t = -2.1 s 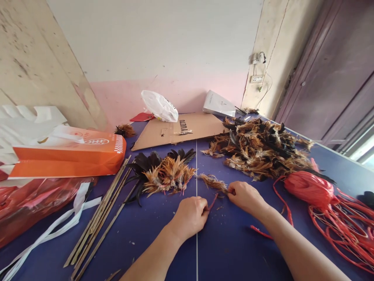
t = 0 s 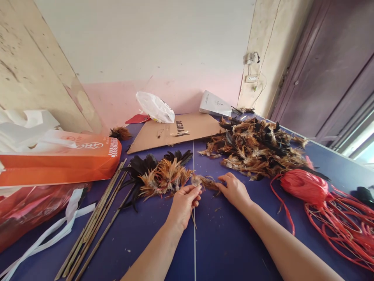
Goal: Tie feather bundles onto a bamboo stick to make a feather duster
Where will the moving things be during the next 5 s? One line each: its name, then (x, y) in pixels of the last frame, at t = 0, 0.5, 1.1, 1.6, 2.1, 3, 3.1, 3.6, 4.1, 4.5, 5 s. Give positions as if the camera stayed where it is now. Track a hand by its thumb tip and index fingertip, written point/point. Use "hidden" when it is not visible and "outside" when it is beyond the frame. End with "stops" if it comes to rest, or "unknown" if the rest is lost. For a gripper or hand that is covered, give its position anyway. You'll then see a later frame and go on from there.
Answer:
small brown feather bundle: (205, 183) (215, 178) (207, 183) (208, 187) (210, 188) (216, 186) (215, 186) (214, 188) (207, 190) (208, 191) (198, 179)
left hand: (203, 188)/(201, 191) (205, 192)/(204, 194) (211, 195)/(207, 197) (209, 196)/(206, 196) (206, 195)/(204, 193) (206, 196)/(204, 194) (206, 196)/(205, 194) (209, 197)/(209, 195) (207, 193)/(206, 193) (205, 192)/(204, 192) (196, 185)/(195, 186)
right hand: (219, 183)/(219, 181) (221, 180)/(223, 185) (212, 187)/(215, 191) (210, 191)/(212, 194) (213, 188)/(214, 194) (214, 187)/(218, 191) (214, 187)/(218, 192) (211, 192)/(208, 194) (216, 189)/(217, 173) (223, 179)/(221, 181) (212, 192)/(210, 186)

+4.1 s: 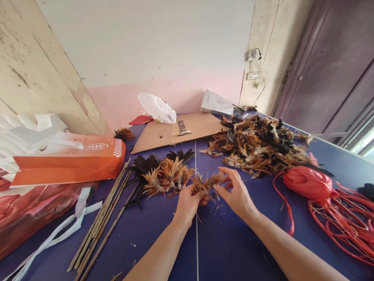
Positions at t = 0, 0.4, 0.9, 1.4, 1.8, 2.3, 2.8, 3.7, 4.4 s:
small brown feather bundle: (206, 186) (207, 186) (198, 176) (208, 182) (207, 179) (198, 180) (192, 177) (204, 183) (199, 183)
left hand: (208, 191)/(207, 191) (206, 190)/(205, 190) (197, 183)/(196, 183) (206, 189)/(206, 189) (207, 188)/(207, 186) (206, 186)/(205, 188) (201, 184)/(201, 184) (208, 191)/(207, 193) (202, 198)/(203, 196)
right hand: (217, 186)/(218, 171) (223, 177)/(222, 179) (213, 190)/(211, 184) (211, 190)/(211, 193) (211, 187)/(211, 191) (217, 188)/(212, 188) (231, 193)/(231, 196) (212, 193)/(212, 197) (212, 188)/(210, 184)

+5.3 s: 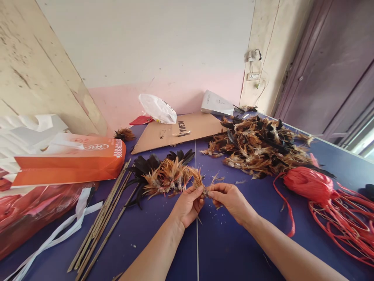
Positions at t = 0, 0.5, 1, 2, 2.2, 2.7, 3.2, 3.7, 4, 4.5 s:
small brown feather bundle: (198, 180) (198, 180) (206, 182) (181, 176) (180, 175) (177, 175) (187, 178) (199, 180) (200, 179) (190, 179)
short red string piece: hidden hidden hidden (196, 196) (192, 199) (190, 202) (191, 222) hidden hidden hidden
left hand: (203, 187)/(203, 187) (204, 188)/(203, 188) (213, 194)/(213, 194) (190, 180)/(189, 179) (188, 178)/(187, 178) (190, 179)/(187, 180) (198, 185)/(197, 186) (208, 190)/(207, 188) (209, 190)/(209, 186) (199, 185)/(199, 185)
right hand: (210, 192)/(209, 194) (216, 187)/(218, 193) (212, 193)/(214, 197) (220, 185)/(220, 187) (216, 186)/(214, 187) (196, 173)/(197, 173) (209, 167)/(209, 171) (214, 181)/(218, 185) (210, 187)/(213, 191) (208, 188)/(207, 189)

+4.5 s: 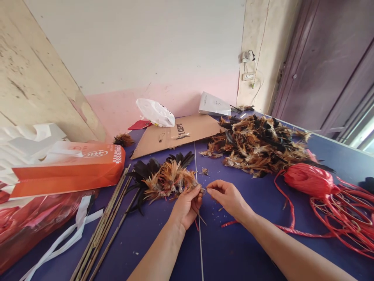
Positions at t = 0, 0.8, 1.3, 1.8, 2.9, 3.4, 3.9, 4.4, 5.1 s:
small brown feather bundle: (190, 181) (185, 179) (191, 182) (195, 184) (198, 184) (213, 166) (211, 170) (203, 177) (207, 175)
left hand: (200, 187)/(200, 187) (191, 183)/(190, 182) (203, 188)/(202, 188) (206, 189)/(204, 188) (204, 188)/(201, 193) (191, 181)/(191, 180) (202, 186)/(207, 184) (204, 187)/(210, 188) (206, 190)/(211, 192)
right hand: (209, 190)/(207, 191) (212, 189)/(213, 194) (209, 187)/(209, 191) (210, 190)/(207, 194) (207, 195)/(209, 205) (217, 179)/(216, 186) (212, 183)/(209, 189) (206, 189)/(205, 199) (209, 187)/(209, 197)

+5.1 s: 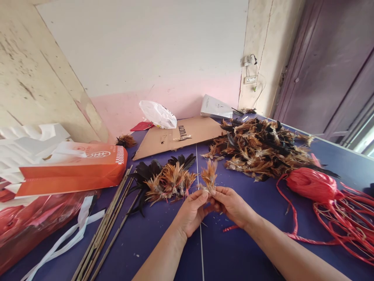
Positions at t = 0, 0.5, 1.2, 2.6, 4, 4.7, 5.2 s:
small brown feather bundle: (209, 178) (207, 180) (215, 184) (215, 189) (194, 181) (195, 181) (199, 181)
tuft of brown and grey feathers: hidden hidden hidden hidden (237, 170) (222, 181) (223, 186)
left hand: (208, 193)/(213, 195) (210, 193)/(218, 197) (213, 195)/(213, 207) (218, 205)/(218, 213) (204, 191)/(205, 193) (203, 190)/(203, 192) (207, 192)/(207, 189)
right hand: (210, 190)/(211, 200) (209, 197)/(211, 207) (211, 192)/(211, 196) (212, 194)/(212, 197) (237, 164)/(238, 164) (229, 191)/(227, 189) (234, 188)/(230, 190)

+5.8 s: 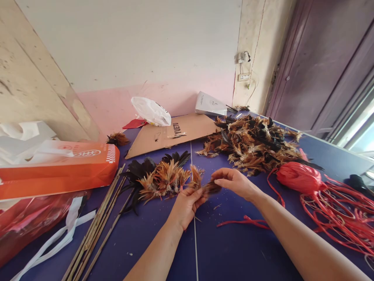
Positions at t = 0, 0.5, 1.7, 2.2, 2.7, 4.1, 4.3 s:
small brown feather bundle: (196, 178) (200, 178) (203, 180) (203, 183) (204, 183) (198, 180) (200, 182)
left hand: (203, 190)/(204, 190) (191, 186)/(191, 184) (198, 187)/(198, 186) (205, 191)/(206, 188) (208, 194)/(210, 195) (203, 190)/(203, 191) (205, 192)/(205, 193)
right hand: (217, 183)/(212, 179) (220, 181)/(217, 180) (207, 182)/(207, 187) (209, 186)/(209, 188) (205, 188)/(204, 189) (209, 183)/(213, 188) (208, 187)/(210, 191)

